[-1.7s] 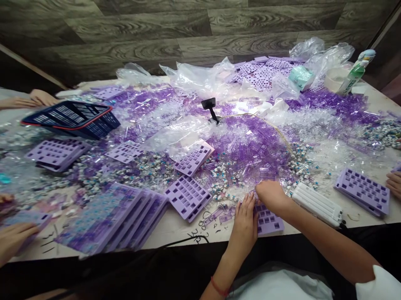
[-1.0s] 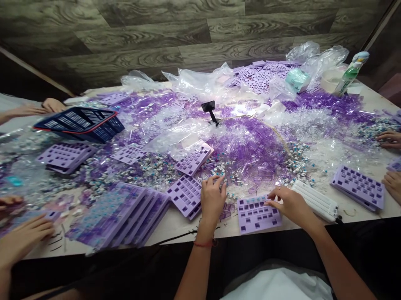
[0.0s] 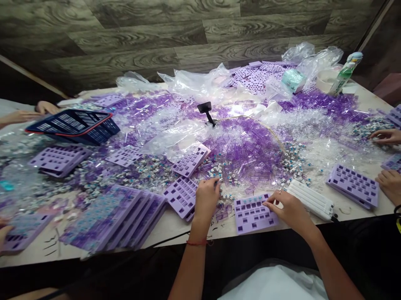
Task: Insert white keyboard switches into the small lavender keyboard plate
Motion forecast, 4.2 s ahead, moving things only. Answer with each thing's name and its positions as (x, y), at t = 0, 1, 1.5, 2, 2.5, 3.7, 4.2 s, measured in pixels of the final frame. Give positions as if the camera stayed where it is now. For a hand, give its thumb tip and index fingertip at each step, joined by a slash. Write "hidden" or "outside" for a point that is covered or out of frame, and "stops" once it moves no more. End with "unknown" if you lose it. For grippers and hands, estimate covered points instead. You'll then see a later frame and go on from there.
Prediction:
white keyboard switch: (219, 181) (248, 201) (241, 206) (238, 209) (239, 208) (239, 207) (235, 209)
left hand: (218, 183)/(220, 180) (249, 202)/(247, 198) (242, 208)/(241, 205) (238, 212)/(241, 208) (237, 212)/(240, 209) (237, 209)/(242, 207) (233, 215)/(236, 204)
right hand: (266, 203)/(268, 206) (253, 204)/(244, 197) (261, 198)/(257, 194) (262, 199)/(259, 194) (262, 200)/(259, 194) (257, 203)/(253, 197) (239, 209)/(237, 206)

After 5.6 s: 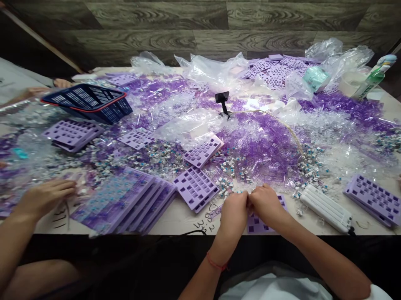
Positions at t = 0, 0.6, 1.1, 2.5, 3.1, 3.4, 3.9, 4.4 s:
white keyboard switch: hidden hidden (223, 183) (250, 199) (251, 203) stops
left hand: (241, 205)/(247, 206) (245, 198)/(249, 201) (225, 185)/(226, 181) (250, 200)/(249, 199) (252, 209)/(253, 203) stops
right hand: (250, 203)/(250, 209) (248, 205)/(249, 209) (249, 223)/(246, 210) (257, 207)/(256, 205) stops

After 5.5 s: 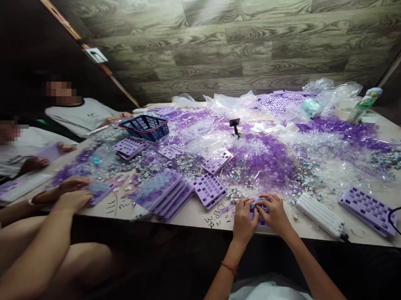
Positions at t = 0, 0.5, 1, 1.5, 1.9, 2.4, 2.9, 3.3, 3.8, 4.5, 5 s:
left hand: (253, 209)/(255, 201) (253, 209)/(255, 201) (253, 209)/(256, 202) (253, 209)/(256, 204) (252, 209)/(256, 204) (252, 210)/(256, 204) (252, 210)/(256, 205) (253, 210)/(256, 205) (253, 209)/(256, 204) (253, 210)/(256, 204) (259, 218)/(261, 208)
right hand: (259, 206)/(256, 205) (259, 206)/(256, 205) (259, 206)/(256, 205) (259, 206)/(255, 205) (259, 207)/(255, 205) (259, 207)/(255, 205) (259, 207)/(255, 206) (259, 206)/(255, 205) (259, 205)/(255, 205) (259, 206)/(255, 205) (244, 189)/(238, 189)

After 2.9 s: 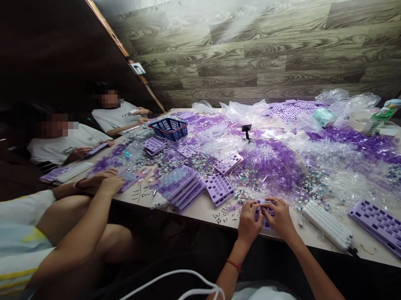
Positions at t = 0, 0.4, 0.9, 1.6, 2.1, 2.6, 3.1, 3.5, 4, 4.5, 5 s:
white keyboard switch: hidden hidden hidden hidden hidden (247, 189) (268, 200) (266, 205) (266, 206) (266, 207) hidden
left hand: (258, 211)/(262, 206) (259, 211)/(262, 206) (259, 210)/(262, 205) (259, 211)/(262, 205) (264, 219)/(266, 209) (265, 219)/(266, 209) (259, 212)/(261, 204) (260, 210)/(264, 206) stops
right hand: (265, 209)/(261, 207) (265, 208)/(261, 207) (265, 207)/(261, 206) (264, 207)/(261, 206) (251, 190)/(246, 189) (247, 190)/(242, 188) (269, 202)/(263, 198) (271, 205)/(267, 204) (269, 208)/(265, 206) (270, 208)/(265, 207) (267, 204)/(264, 198)

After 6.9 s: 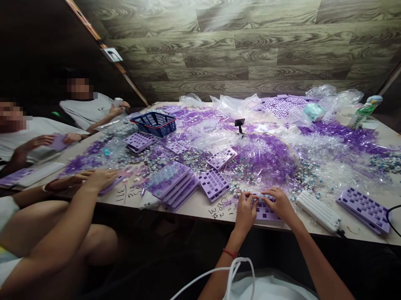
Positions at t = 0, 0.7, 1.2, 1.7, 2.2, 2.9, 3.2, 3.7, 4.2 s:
right hand: (264, 197)/(260, 194) (261, 200)/(257, 197) (260, 201)/(257, 197) (261, 200)/(257, 197) (262, 199)/(257, 197) (262, 201)/(256, 198) (262, 201)/(258, 198) (261, 200)/(258, 200) (273, 190)/(272, 188)

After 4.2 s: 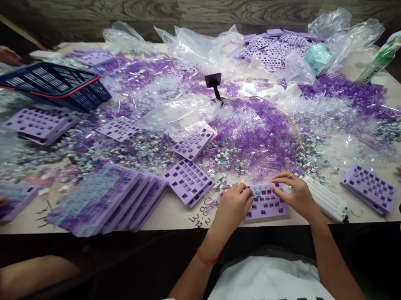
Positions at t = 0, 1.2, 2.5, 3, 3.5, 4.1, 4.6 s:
left hand: (252, 196)/(253, 196) (253, 195)/(253, 195) (248, 199)/(251, 198) (247, 196)/(252, 198) (246, 193)/(254, 187) (252, 201)/(258, 194) (244, 205)/(255, 191)
right hand: (272, 186)/(270, 183) (269, 194)/(267, 189) (257, 197)/(253, 196) (257, 196)/(253, 196) (255, 192)/(256, 196) (256, 201)/(248, 195) (272, 192)/(260, 190)

